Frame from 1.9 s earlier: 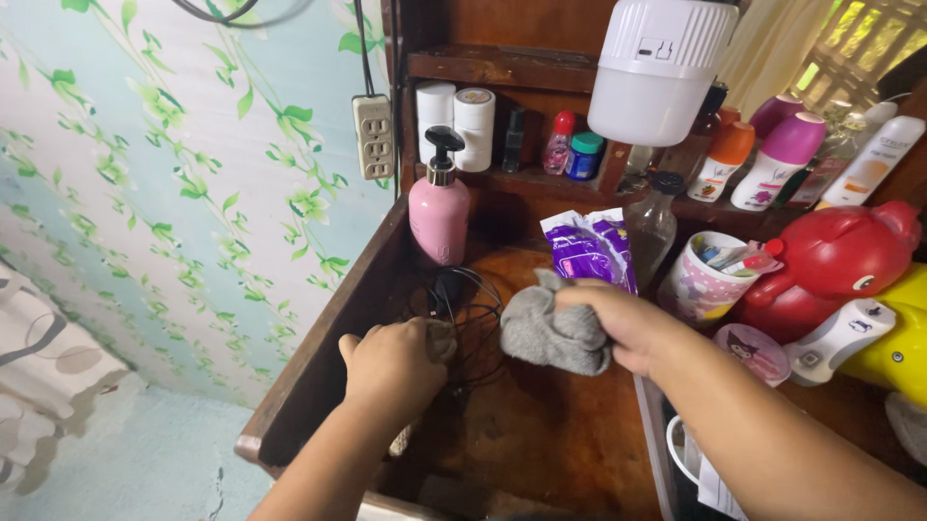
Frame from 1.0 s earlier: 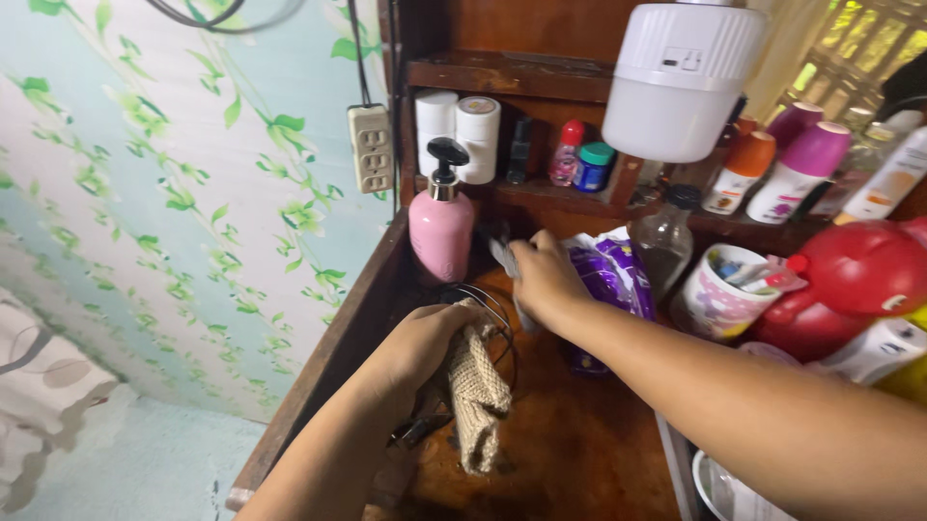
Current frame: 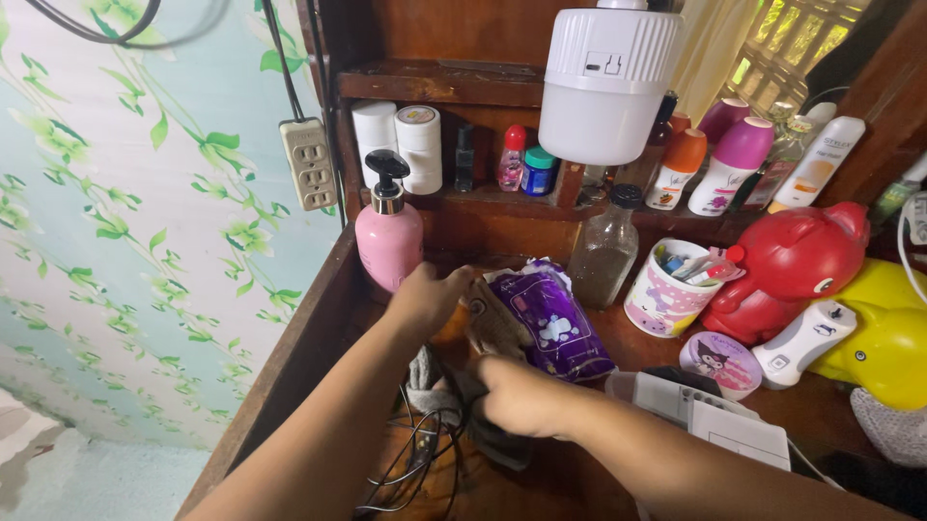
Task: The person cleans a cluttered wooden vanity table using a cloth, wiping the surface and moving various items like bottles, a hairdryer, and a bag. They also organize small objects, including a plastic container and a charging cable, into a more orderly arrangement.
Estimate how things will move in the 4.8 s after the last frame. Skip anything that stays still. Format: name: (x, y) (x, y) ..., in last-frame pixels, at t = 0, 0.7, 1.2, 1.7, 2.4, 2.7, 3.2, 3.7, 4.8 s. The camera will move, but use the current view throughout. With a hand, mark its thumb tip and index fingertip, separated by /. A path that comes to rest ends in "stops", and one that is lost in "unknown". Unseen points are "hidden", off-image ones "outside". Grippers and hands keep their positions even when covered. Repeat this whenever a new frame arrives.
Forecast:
gray cleaning cloth: (452, 398) (483, 356) (500, 339) (453, 351) (430, 383) (431, 454) (515, 458) (406, 472) (379, 489)
beige knitted pouch: (492, 321) (494, 298) stops
black charger and cable bundle: (417, 449) (392, 413) (401, 416) (359, 374) (288, 335) (308, 345) (325, 360) (335, 364) (321, 366)
left hand: (467, 269)/(435, 275) (484, 480)/(396, 356) (435, 460)/(391, 382) (362, 374)/(330, 349) (265, 322)/(229, 283) (312, 316)/(257, 305) (307, 350)/(275, 313) (313, 348)/(285, 312) (290, 355)/(262, 319)
right hand: (481, 404)/(457, 381) (492, 367)/(476, 354) (508, 348)/(496, 328) (442, 338)/(439, 326) (414, 380)/(407, 367) (402, 428)/(378, 411) (560, 508)/(522, 445) (417, 470)/(398, 414) (373, 519)/(340, 452)

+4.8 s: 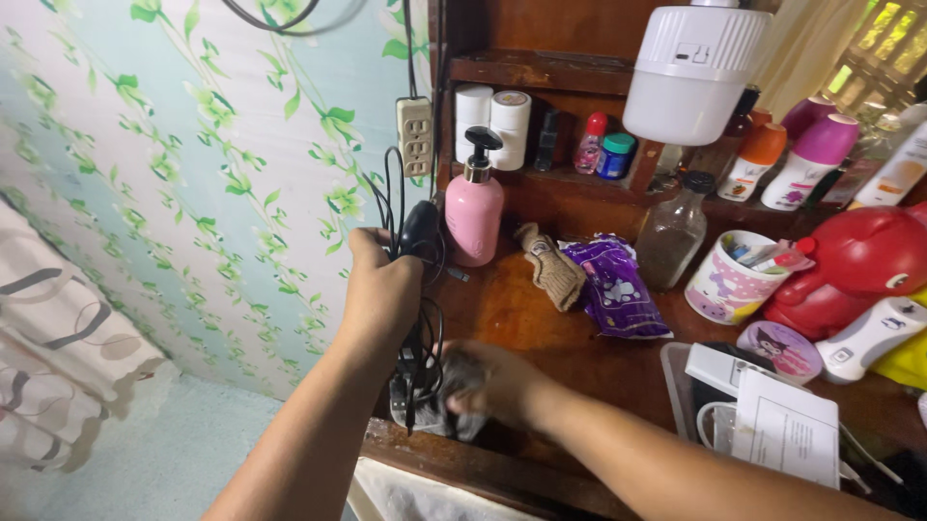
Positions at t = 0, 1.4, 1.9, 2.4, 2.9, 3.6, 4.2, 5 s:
gray cleaning cloth: (456, 388) (460, 406) (467, 353) (449, 349) (489, 389) (742, 428) (915, 440) outside
black charger and cable bundle: (417, 289) (371, 297) (344, 287) (362, 267) (428, 263) (603, 267) (604, 285) (604, 265)
clear plastic container: (724, 405) (724, 405) (724, 405) (724, 405) (724, 405) (724, 405) (724, 405) (908, 465)
clear plastic lid: (724, 399) (724, 399) (724, 399) (724, 399) (724, 399) (724, 399) (724, 399) (787, 463)
white printed paper: (786, 430) (786, 430) (786, 430) (786, 430) (786, 430) (786, 430) (786, 430) (820, 464)
round white-rimmed mirror: (721, 426) (721, 426) (721, 426) (721, 426) (721, 426) (721, 426) (721, 426) (736, 449)
flat black fabric pouch: (713, 398) (713, 398) (713, 398) (713, 398) (713, 398) (713, 398) (713, 398) (761, 494)
white remote control: (724, 368) (724, 368) (724, 368) (724, 368) (724, 368) (724, 368) (724, 368) (743, 390)
left hand: (407, 265)/(387, 238) (361, 280)/(348, 257) (334, 270)/(323, 246) (352, 249)/(346, 224) (420, 237)/(417, 218) (604, 237)/(583, 225) (644, 243)/(600, 254) (745, 435)/(699, 442)
right hand: (451, 408)/(427, 357) (492, 434)/(468, 384) (473, 366)/(469, 322) (459, 362)/(441, 332) (488, 381)/(480, 363) (739, 405)/(712, 371) (915, 431)/(860, 401) outside/(923, 409)

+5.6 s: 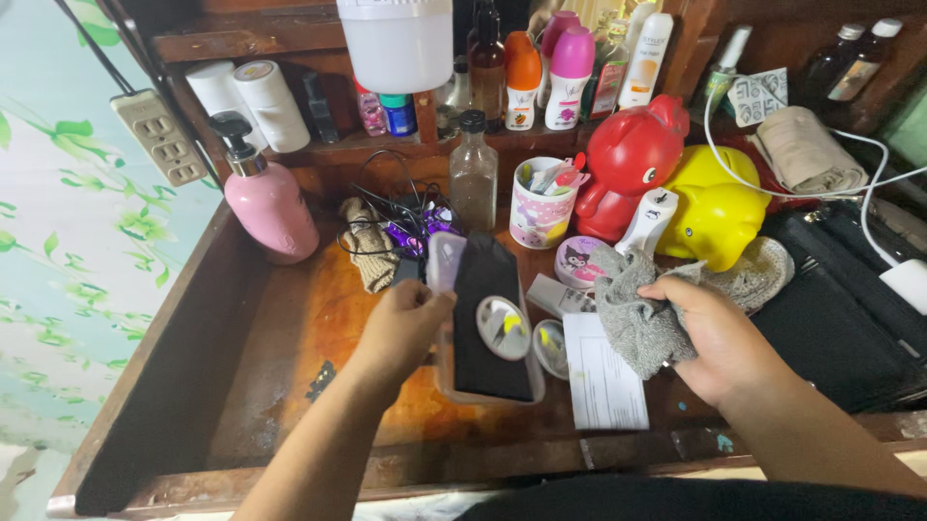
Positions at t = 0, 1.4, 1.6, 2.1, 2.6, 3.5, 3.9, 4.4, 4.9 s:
gray cleaning cloth: (637, 311) (526, 398) stops
clear plastic container: (485, 326) (385, 347) (369, 341) (298, 308) (254, 300) (273, 329) (257, 322) (244, 322) (187, 310)
clear plastic lid: (482, 318) (356, 348) (340, 341) (277, 308) (228, 299) (268, 323) (258, 313) (301, 261) (374, 287)
round white-rimmed mirror: (503, 327) (439, 339) (444, 327) (504, 307) stops
flat black fabric pouch: (490, 318) (413, 329) (411, 326) (496, 304) stops
white cotton wad: hidden hidden hidden (292, 292) (279, 289) (320, 359) (305, 353) (286, 356) (235, 359)
left hand: (451, 295)/(446, 310) (354, 330)/(336, 329) (339, 329)/(322, 329) (234, 305)/(235, 313) (140, 299)/(238, 290) (236, 323)/(229, 295) (217, 318)/(213, 304) (154, 325)/(164, 317) (22, 313)/(63, 304)
right hand: (646, 289)/(632, 281) (415, 336)/(427, 320) (430, 310)/(439, 311) (403, 276)/(410, 255) (309, 341)/(309, 314) (275, 331)/(283, 324) (255, 322)/(273, 319) (340, 197)/(343, 209) (434, 216)/(432, 222)

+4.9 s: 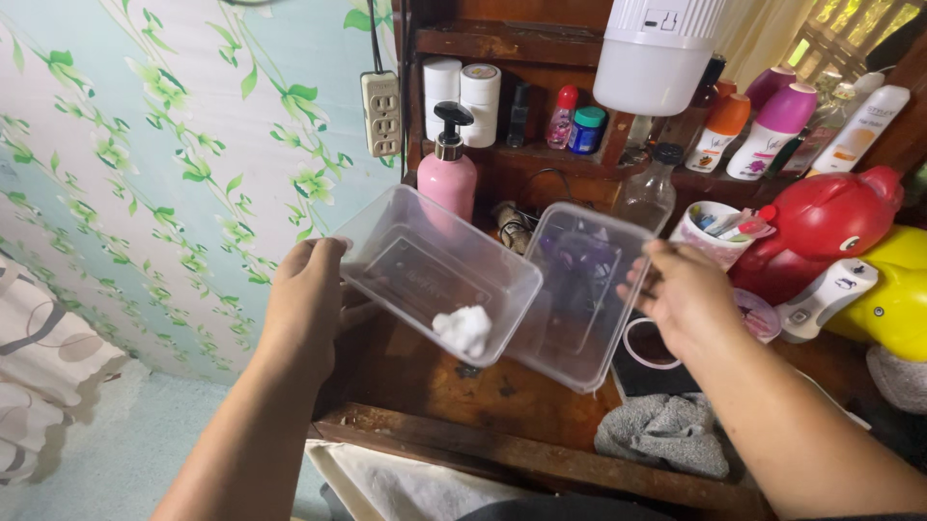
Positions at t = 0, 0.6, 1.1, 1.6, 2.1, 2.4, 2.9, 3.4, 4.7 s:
clear plastic container: (437, 275) (493, 321) (525, 314) (515, 308) (631, 349) (583, 317) (596, 372) (621, 376) (661, 387)
clear plastic lid: (577, 297) (570, 373) stops
white printed paper: (807, 413) (807, 413) (807, 413) (807, 413) (807, 413) (807, 413) outside outside (738, 378)
white cotton wad: (463, 329) (497, 380) (545, 376) (682, 289) (782, 312) (820, 323) (819, 332) hidden hidden
small bag of pink beads: hidden hidden hidden hidden hidden hidden hidden (825, 439) (831, 357)
left hand: (340, 243)/(353, 244) (412, 250)/(416, 276) (474, 237)/(479, 260) (455, 220)/(459, 242) (574, 247)/(575, 275) (533, 225)/(537, 244) (549, 273)/(549, 299) (574, 272)/(569, 303) (607, 275)/(612, 307)
right hand: (656, 245)/(649, 250) (636, 300)/(633, 281) (540, 394)/(525, 358) (689, 287)/(687, 278) (798, 313)/(804, 306) (823, 314)/(824, 305) (785, 412)/(767, 389) (907, 292)/(879, 275) (863, 360)/(841, 350)

